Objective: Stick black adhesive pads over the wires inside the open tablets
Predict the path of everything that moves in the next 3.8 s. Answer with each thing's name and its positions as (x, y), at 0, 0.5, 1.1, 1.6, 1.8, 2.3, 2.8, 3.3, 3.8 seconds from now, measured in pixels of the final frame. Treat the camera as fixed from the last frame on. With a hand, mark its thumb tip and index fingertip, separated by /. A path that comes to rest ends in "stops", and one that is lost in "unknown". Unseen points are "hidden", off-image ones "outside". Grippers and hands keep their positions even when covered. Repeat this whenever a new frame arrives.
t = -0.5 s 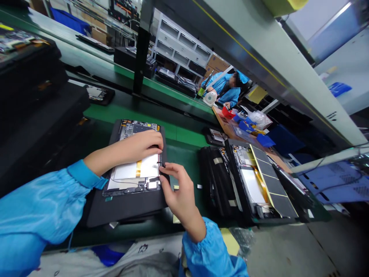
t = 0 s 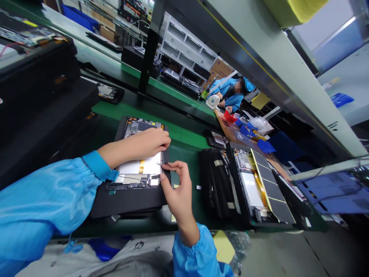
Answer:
small black adhesive pad: (164, 164) (164, 162) (165, 160) (164, 160) (165, 159) (165, 157) (164, 152) (164, 151) hidden
left hand: (163, 147)/(161, 150) (161, 147)/(158, 149) (163, 142)/(159, 144) (158, 156)/(160, 163) (160, 152)/(163, 157) (162, 149)/(161, 152) (159, 147)/(163, 151) (160, 147)/(163, 149) (159, 146)/(165, 146)
right hand: (163, 174)/(169, 166) (163, 173)/(171, 164) (164, 171)/(170, 163) (163, 170)/(169, 163) (163, 170)/(170, 163) (165, 169)/(168, 162) (164, 159)/(167, 160) (163, 155)/(163, 153) (155, 182)/(157, 164)

